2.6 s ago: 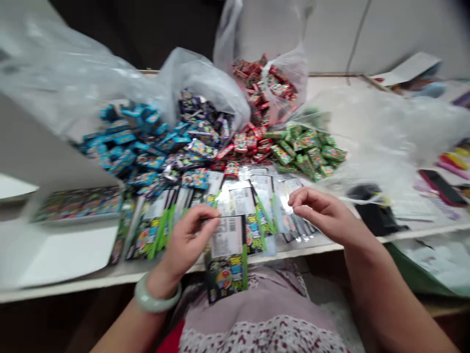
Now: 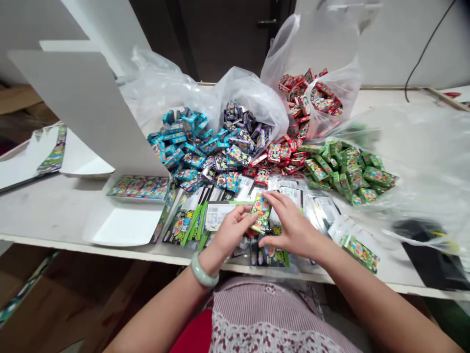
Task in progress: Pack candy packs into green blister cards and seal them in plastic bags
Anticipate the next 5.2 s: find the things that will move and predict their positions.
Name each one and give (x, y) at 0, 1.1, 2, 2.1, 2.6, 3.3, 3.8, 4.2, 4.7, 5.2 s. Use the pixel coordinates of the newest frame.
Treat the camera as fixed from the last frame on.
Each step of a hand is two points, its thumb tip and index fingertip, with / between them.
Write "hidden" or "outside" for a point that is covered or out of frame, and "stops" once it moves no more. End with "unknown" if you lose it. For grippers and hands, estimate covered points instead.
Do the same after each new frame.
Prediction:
green and black printed card sleeve: (236, 218) (240, 219) (247, 230) (248, 227) (244, 220) (229, 216) (220, 213) (225, 214) (235, 221) (236, 224)
green candy pack: (261, 212) (284, 198) (280, 228) (279, 223) hidden hidden hidden hidden hidden hidden
red candy pack: (262, 177) (262, 177) (262, 177) (262, 177) (262, 177) (263, 174) (269, 173) (272, 210) (271, 205) (256, 216)
left hand: (263, 214)/(260, 214) (232, 240)/(235, 202) (235, 251)/(241, 212) (236, 249)/(242, 210) (239, 242)/(240, 206) (229, 232)/(225, 200) (223, 229)/(216, 198) (226, 231)/(222, 199) (233, 243)/(231, 206) (236, 246)/(234, 208)
right hand: (261, 236)/(261, 194) (285, 216)/(280, 193) (288, 241)/(269, 219) (284, 239)/(266, 211) (263, 222)/(266, 211) (260, 179)/(267, 168) (279, 174)/(281, 170) (280, 219)/(281, 208) (277, 223)/(270, 191) (260, 240)/(254, 199)

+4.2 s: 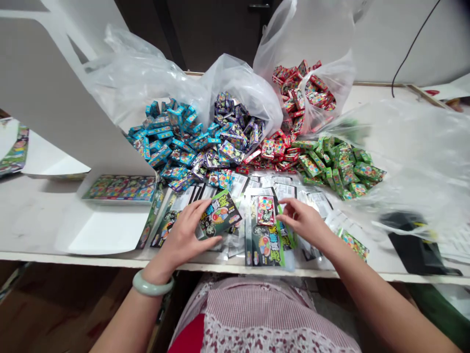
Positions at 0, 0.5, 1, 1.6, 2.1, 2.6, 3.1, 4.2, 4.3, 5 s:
green and black printed card sleeve: (216, 216) (227, 223) (229, 226) (203, 221) (198, 217) (218, 217) (216, 221) (185, 230) (183, 227) (182, 222)
red candy pack: (266, 210) (266, 206) (250, 219) hidden hidden hidden hidden hidden hidden hidden
purple candy pack: hidden hidden hidden (229, 154) (234, 156) (258, 178) (244, 207) hidden hidden hidden
blue candy pack: hidden hidden hidden hidden hidden hidden hidden hidden (210, 148) (239, 176)
left hand: (218, 233)/(213, 200) (225, 245)/(223, 207) (228, 249)/(225, 210) (203, 239)/(192, 205) (201, 234)/(189, 202) (221, 238)/(211, 202) (219, 241)/(211, 205) (192, 250)/(175, 210) (191, 250)/(170, 210) (189, 239)/(172, 204)
right hand: (274, 218)/(274, 206) (271, 223)/(264, 191) (255, 242)/(247, 200) (231, 155)/(237, 153) (240, 159)/(242, 151) (262, 192)/(270, 163) (255, 216)/(248, 190) (210, 175)/(209, 174) (206, 155)/(203, 150) (243, 173)/(241, 171)

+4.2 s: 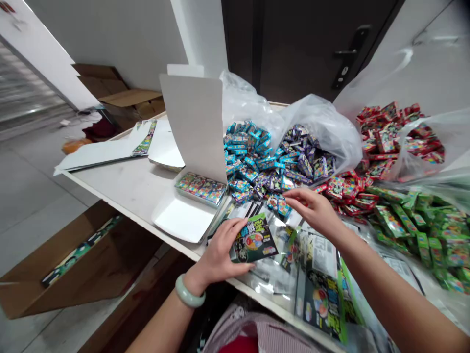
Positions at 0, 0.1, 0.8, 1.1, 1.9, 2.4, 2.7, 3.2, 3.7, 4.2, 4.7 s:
green and black printed card sleeve: (251, 240) (251, 237) (251, 232) (267, 239) (292, 249) (296, 262) (295, 252) (309, 297) (292, 307) (302, 304) (312, 310)
blue candy pack: hidden (284, 169) (313, 206) (334, 244) (339, 246) (335, 273) (322, 247) (327, 258) (296, 259) (304, 256) (315, 265)
left hand: (251, 262)/(249, 219) (251, 262)/(247, 218) (251, 250)/(249, 213) (265, 256)/(267, 219) (286, 272)/(296, 231) (286, 284)/(298, 239) (288, 276)/(292, 231) (301, 273)/(297, 246) (284, 287)/(280, 248) (288, 269)/(287, 251) (307, 269)/(308, 265)
right hand: (286, 197)/(281, 195) (279, 175)/(276, 170) (321, 206)/(313, 201) (341, 235)/(332, 223) (343, 267)/(339, 235) (342, 286)/(321, 251) (322, 269)/(321, 235) (324, 274)/(315, 249) (307, 286)/(293, 262) (321, 278)/(322, 259) (330, 280)/(333, 279)

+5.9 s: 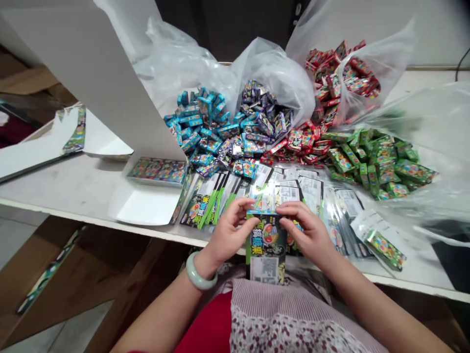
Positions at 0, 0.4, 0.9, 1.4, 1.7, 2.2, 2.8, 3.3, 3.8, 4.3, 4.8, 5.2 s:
green and black printed card sleeve: (267, 248) (277, 240) (273, 239) (270, 238) (274, 238) (283, 244) (273, 245) (274, 248) (152, 171) (152, 167) (155, 164) (155, 164)
blue candy pack: (264, 213) (279, 206) hidden hidden hidden hidden hidden hidden hidden hidden hidden hidden
green and black printed card sleeve: (295, 220) (295, 220) (295, 220) (295, 220) (295, 220) (295, 220) (295, 220) (295, 220) (295, 220) (295, 220) (285, 220) (284, 220)
left hand: (258, 219)/(258, 204) (263, 210)/(264, 206) unknown
right hand: (284, 220)/(277, 214) (296, 215)/(291, 207) (397, 221)/(389, 220) (388, 221)/(388, 224) (408, 224)/(404, 232) (366, 209)/(365, 214) (274, 206)/(282, 211) (273, 213)/(273, 217) (269, 214)/(268, 215) (288, 200)/(283, 194) (284, 209)/(283, 183) (301, 234)/(300, 210)

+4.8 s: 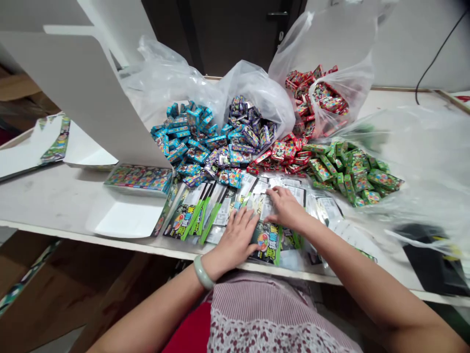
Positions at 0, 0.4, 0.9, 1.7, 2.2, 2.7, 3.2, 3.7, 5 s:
green and black printed card sleeve: (267, 230) (266, 231) (262, 225) (254, 235) (251, 225) (255, 225) (245, 204) (244, 205) (255, 260)
left hand: (259, 245)/(262, 218) (253, 253)/(251, 231) (247, 238)/(239, 210) (233, 232)/(240, 222) (241, 209)/(245, 207) (239, 209)/(249, 197) (240, 193)/(245, 187) (238, 220)/(240, 211) (241, 226)/(244, 211)
right hand: (268, 219)/(267, 193) (283, 244)/(283, 220) (274, 223)/(273, 210) (267, 213)/(273, 208) (265, 198)/(270, 194) (254, 202)/(246, 208) (246, 215)/(249, 209) (251, 231)/(257, 229) (280, 223)/(277, 223)

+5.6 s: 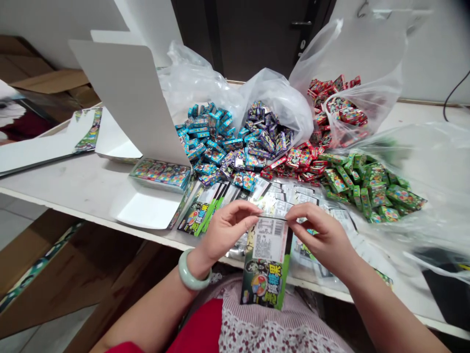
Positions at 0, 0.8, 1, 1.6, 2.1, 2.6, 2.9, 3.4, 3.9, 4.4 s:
green and black printed card sleeve: (267, 263) (266, 266) (266, 263) (271, 266) (284, 259) (274, 259) (276, 260) (275, 268) (266, 267) (270, 264)
left hand: (259, 220)/(259, 215) (262, 217)/(260, 221) (262, 227)/(264, 224) (262, 233)/(270, 229) (266, 218)/(268, 218) (263, 217)/(266, 217) (264, 218)/(265, 218) (277, 228)/(274, 226) (274, 229)/(270, 226) (276, 229)/(274, 216)
right hand: (292, 225)/(287, 225) (283, 223)/(284, 229) (288, 229)/(284, 226) (294, 238)/(292, 237) (298, 230)/(295, 227) (369, 235)/(366, 236) (370, 236)/(369, 239) (291, 223)/(294, 231) (273, 221)/(279, 227) (266, 221)/(268, 225)

